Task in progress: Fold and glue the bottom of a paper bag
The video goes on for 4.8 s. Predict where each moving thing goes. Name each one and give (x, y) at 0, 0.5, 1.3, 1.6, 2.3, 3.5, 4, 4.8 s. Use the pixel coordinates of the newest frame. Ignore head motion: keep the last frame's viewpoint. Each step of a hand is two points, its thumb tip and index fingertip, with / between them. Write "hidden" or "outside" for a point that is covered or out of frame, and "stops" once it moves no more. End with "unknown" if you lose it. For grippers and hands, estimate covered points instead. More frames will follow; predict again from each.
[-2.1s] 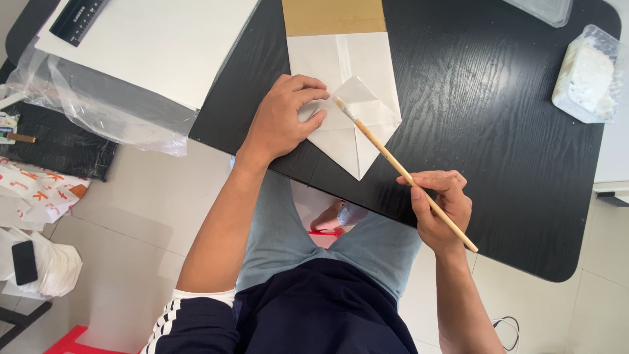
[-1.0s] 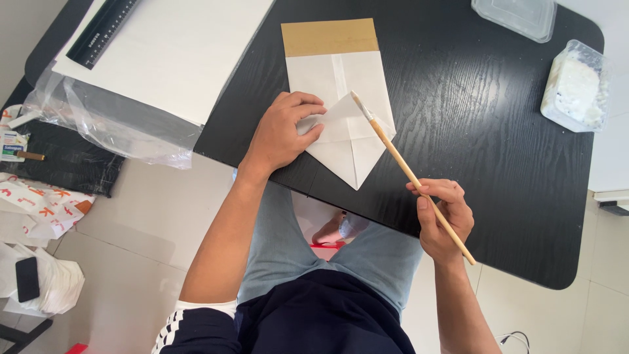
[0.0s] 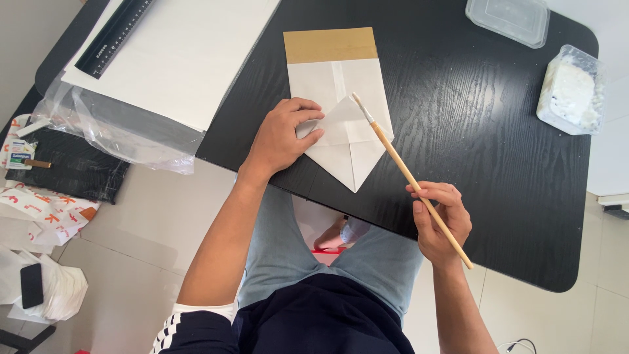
right hand: (416, 197)/(419, 194) (419, 197)/(419, 191) (411, 196)/(405, 182) stops

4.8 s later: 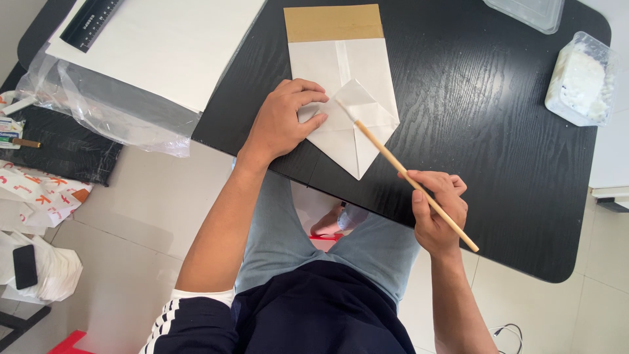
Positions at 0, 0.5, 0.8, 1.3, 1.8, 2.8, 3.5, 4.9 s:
wooden-handled glue brush: (406, 175) (412, 166) (408, 170) (420, 162) (506, 130) (498, 51) (485, 53) (469, 57)
right hand: (416, 186)/(411, 172) (420, 183)/(413, 169) (417, 184)/(411, 170) (432, 184)/(426, 165) (511, 138)/(524, 140) (490, 53)/(485, 39) (467, 51)/(462, 56) (459, 53)/(453, 55)

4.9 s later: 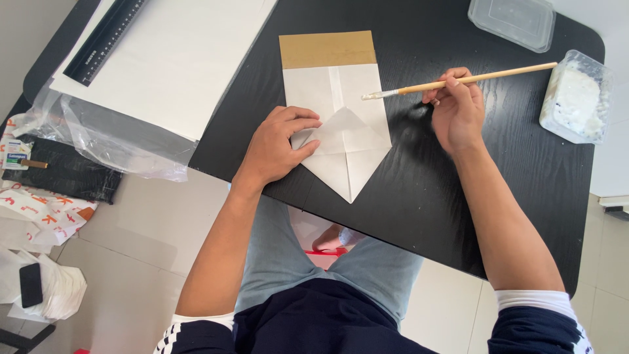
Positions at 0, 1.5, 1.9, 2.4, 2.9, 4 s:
wooden-handled glue brush: (459, 81) (477, 80) (480, 80) (477, 84) (474, 85) (478, 77)
right hand: (450, 77)/(444, 79) (444, 82)/(438, 90) (442, 81)/(436, 90) (441, 82)/(432, 90) (439, 84)/(430, 90) (440, 78)/(433, 90)

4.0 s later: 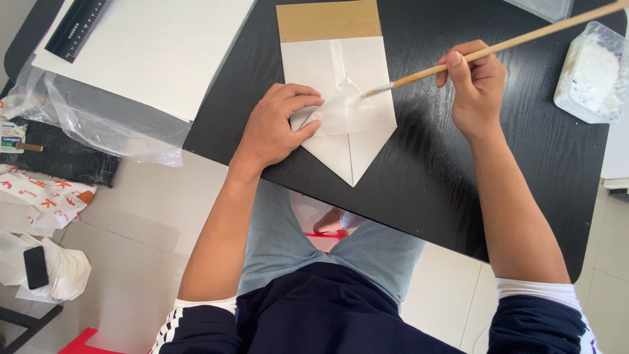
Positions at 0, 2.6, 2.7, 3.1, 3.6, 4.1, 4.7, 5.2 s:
wooden-handled glue brush: (493, 49) hidden outside (617, 62) (550, 78) (515, 95) (497, 103) (503, 100)

